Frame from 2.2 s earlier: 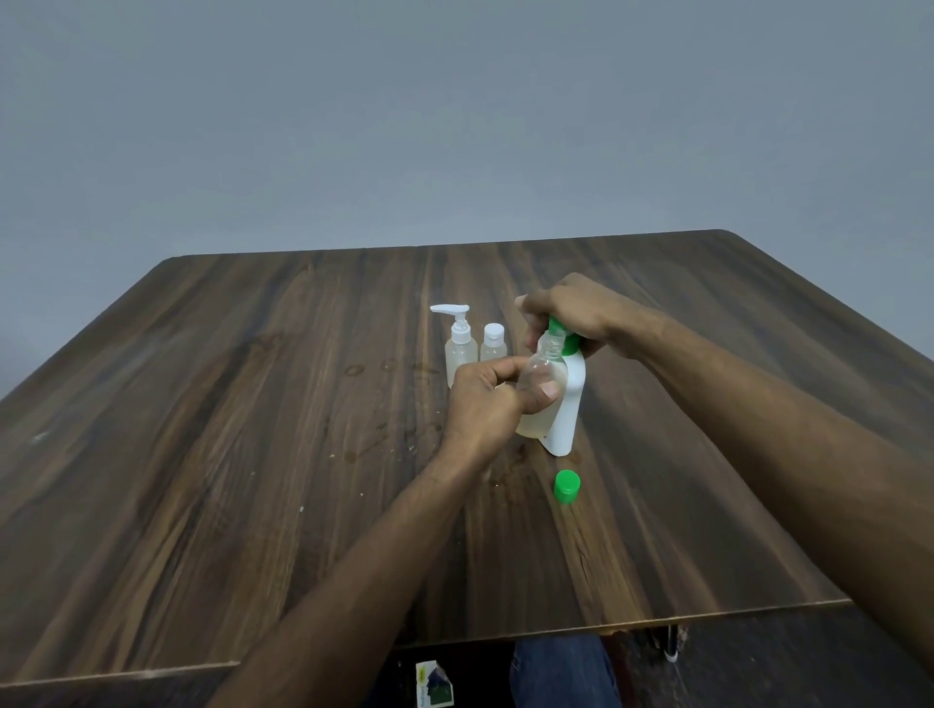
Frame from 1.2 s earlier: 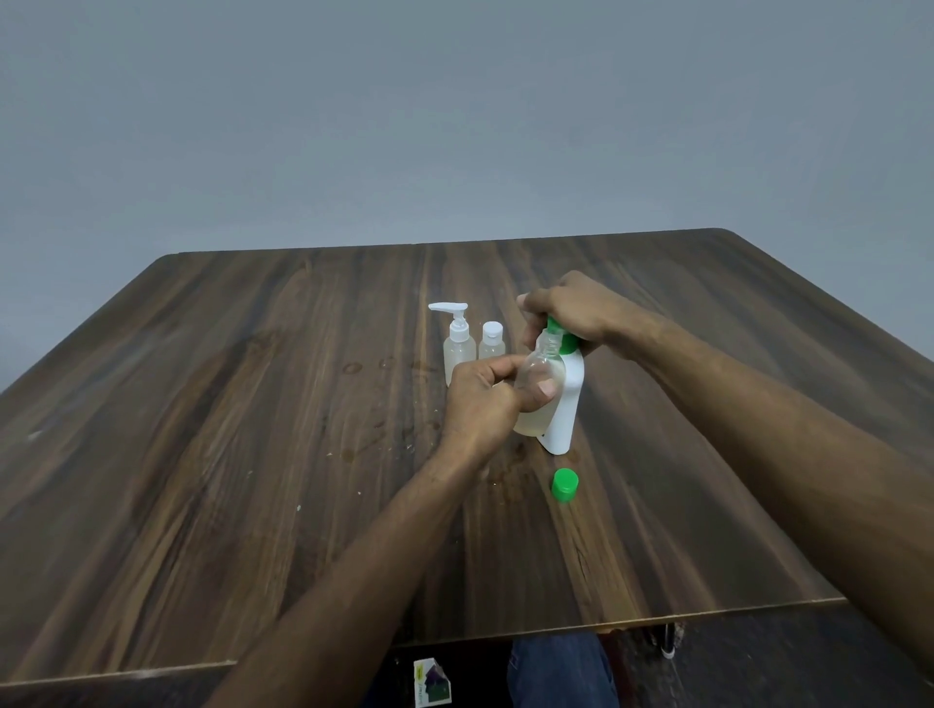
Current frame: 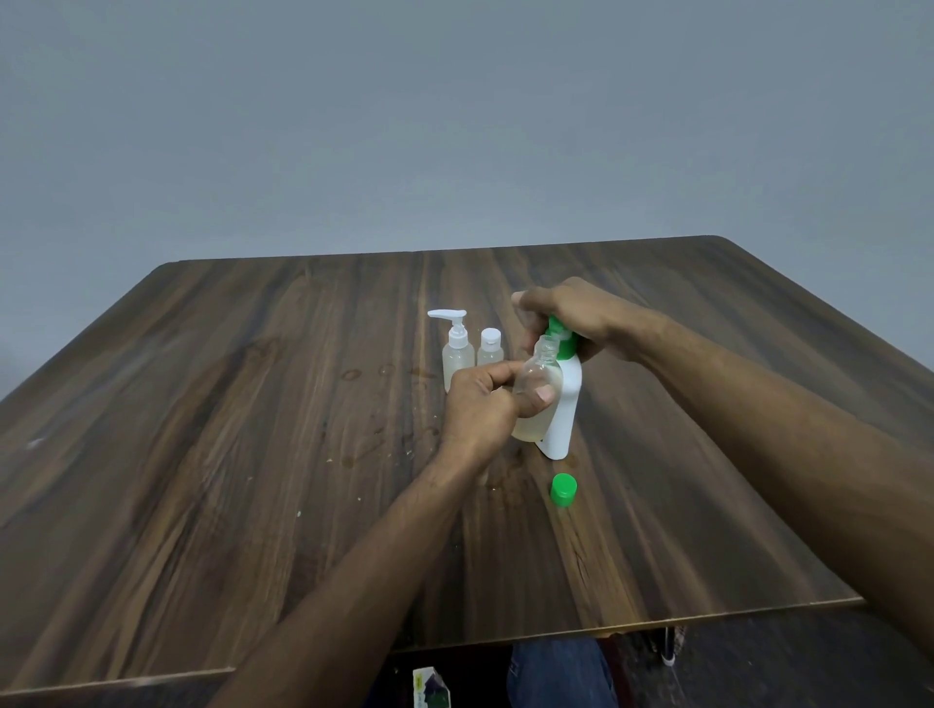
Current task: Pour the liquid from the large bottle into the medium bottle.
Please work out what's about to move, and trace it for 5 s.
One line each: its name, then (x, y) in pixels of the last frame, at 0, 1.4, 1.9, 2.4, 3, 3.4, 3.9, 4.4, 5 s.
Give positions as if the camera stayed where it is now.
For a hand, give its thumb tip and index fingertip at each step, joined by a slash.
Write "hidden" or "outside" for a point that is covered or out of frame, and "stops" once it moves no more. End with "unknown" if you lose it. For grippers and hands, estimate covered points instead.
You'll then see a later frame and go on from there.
right hand: (513, 301)/(527, 340) (524, 312)/(530, 344) (524, 314)/(530, 343) (528, 314)/(531, 343) (517, 306)/(528, 341) (521, 313)/(529, 344) stops

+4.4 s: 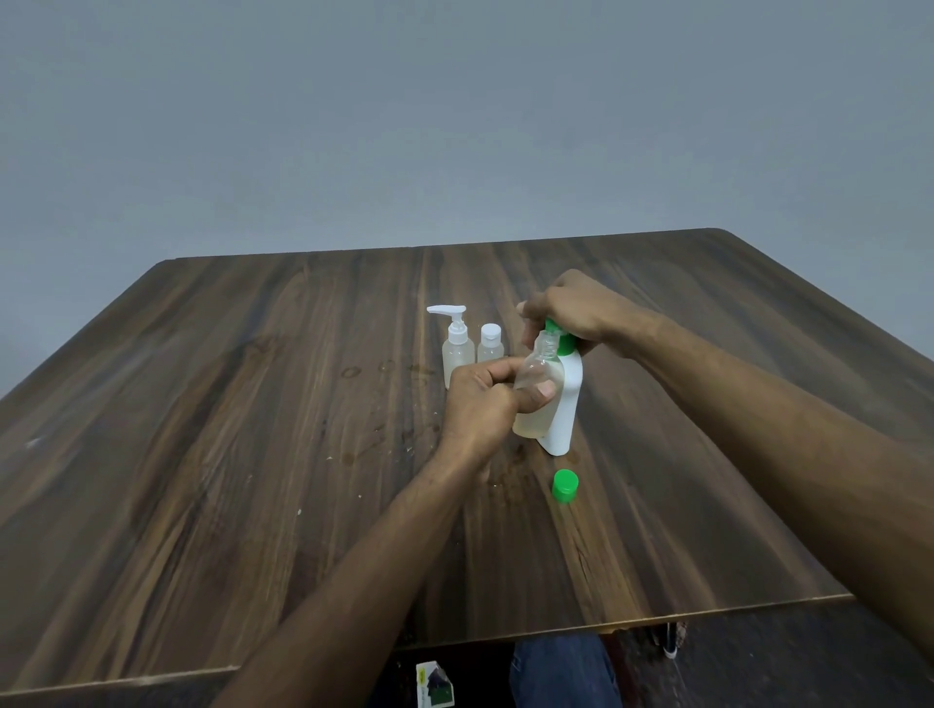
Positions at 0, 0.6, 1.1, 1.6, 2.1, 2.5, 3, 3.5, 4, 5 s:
right hand: (518, 308)/(528, 337) (523, 309)/(530, 337) (521, 308)/(529, 337) (520, 309)/(529, 337) (518, 309)/(529, 338) (512, 299)/(526, 336) (505, 295)/(524, 334) (508, 296)/(524, 335) (505, 289)/(524, 337) (513, 299)/(527, 335)

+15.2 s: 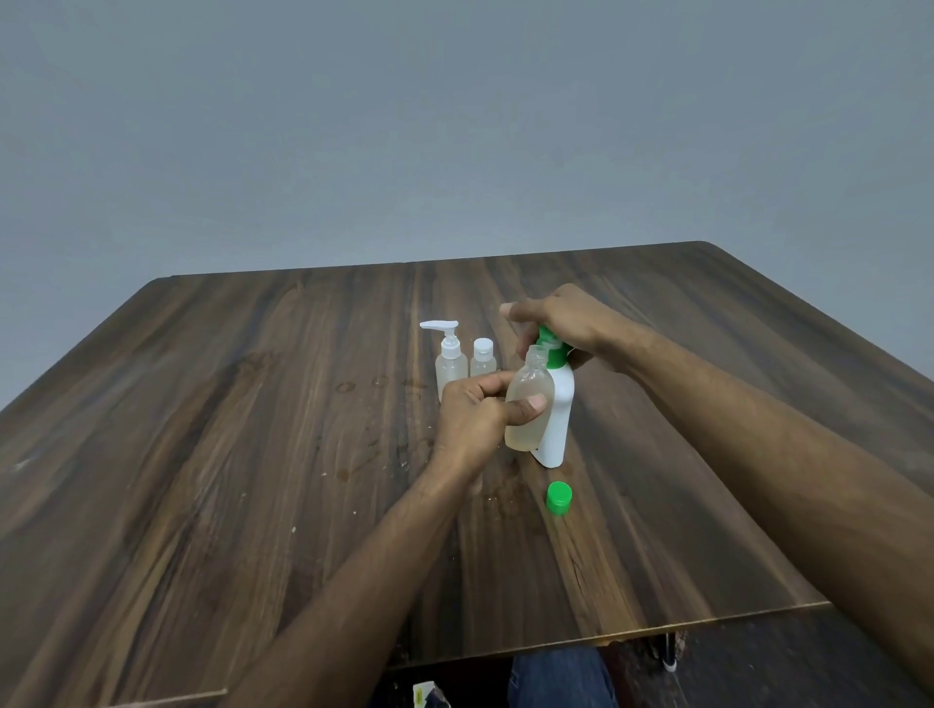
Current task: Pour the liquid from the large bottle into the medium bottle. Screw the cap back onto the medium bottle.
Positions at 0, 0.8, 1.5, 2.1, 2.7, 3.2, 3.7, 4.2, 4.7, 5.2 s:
medium clear oval bottle: (528, 401) (529, 400) (528, 401) (473, 474) (449, 515) (448, 509) (442, 503) (437, 496) (439, 502) (433, 480)
small green screw cap: (559, 496) (559, 496) (559, 496) (559, 496) (471, 448) (464, 463) (462, 459) (455, 456) (457, 464) (445, 432)
large white bottle with green pump: (558, 403) (559, 402) (558, 403) (533, 414) stops
left hand: (542, 402)/(544, 378) (542, 400)/(543, 377) (540, 401)/(540, 377) (490, 470)/(481, 436) (466, 511)/(459, 470) (474, 503)/(467, 459) (463, 500)/(452, 450) (460, 490)/(449, 451) (463, 496)/(461, 461) (450, 475)/(437, 434)
right hand: (502, 309)/(520, 346) (496, 313)/(520, 346) (497, 297)/(519, 345) (575, 418)/(591, 442) (465, 451)/(463, 436) (426, 457)/(487, 450) (432, 452)/(492, 458) (415, 454)/(482, 454) (421, 469)/(474, 442) (398, 424)/(471, 432)

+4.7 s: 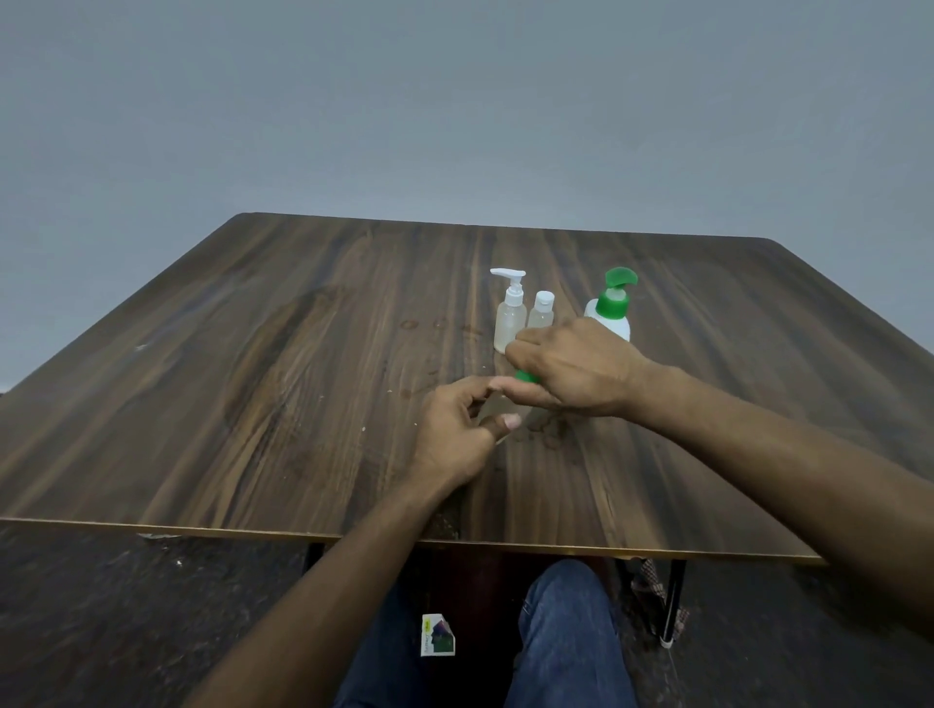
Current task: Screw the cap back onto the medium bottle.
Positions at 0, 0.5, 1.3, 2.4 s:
medium clear oval bottle: (502, 412) (496, 396) (473, 321) (476, 320)
small green screw cap: (525, 377) (516, 352) (473, 287) (477, 289)
large white bottle with green pump: (607, 323) (607, 323) (607, 323) (602, 293)
left hand: (520, 415)/(521, 386) (507, 400)/(500, 363) (474, 326)/(470, 310) (454, 393)/(454, 369)
right hand: (491, 381)/(535, 371) (472, 345)/(531, 365) (570, 298)/(590, 250) (589, 315)/(602, 284)

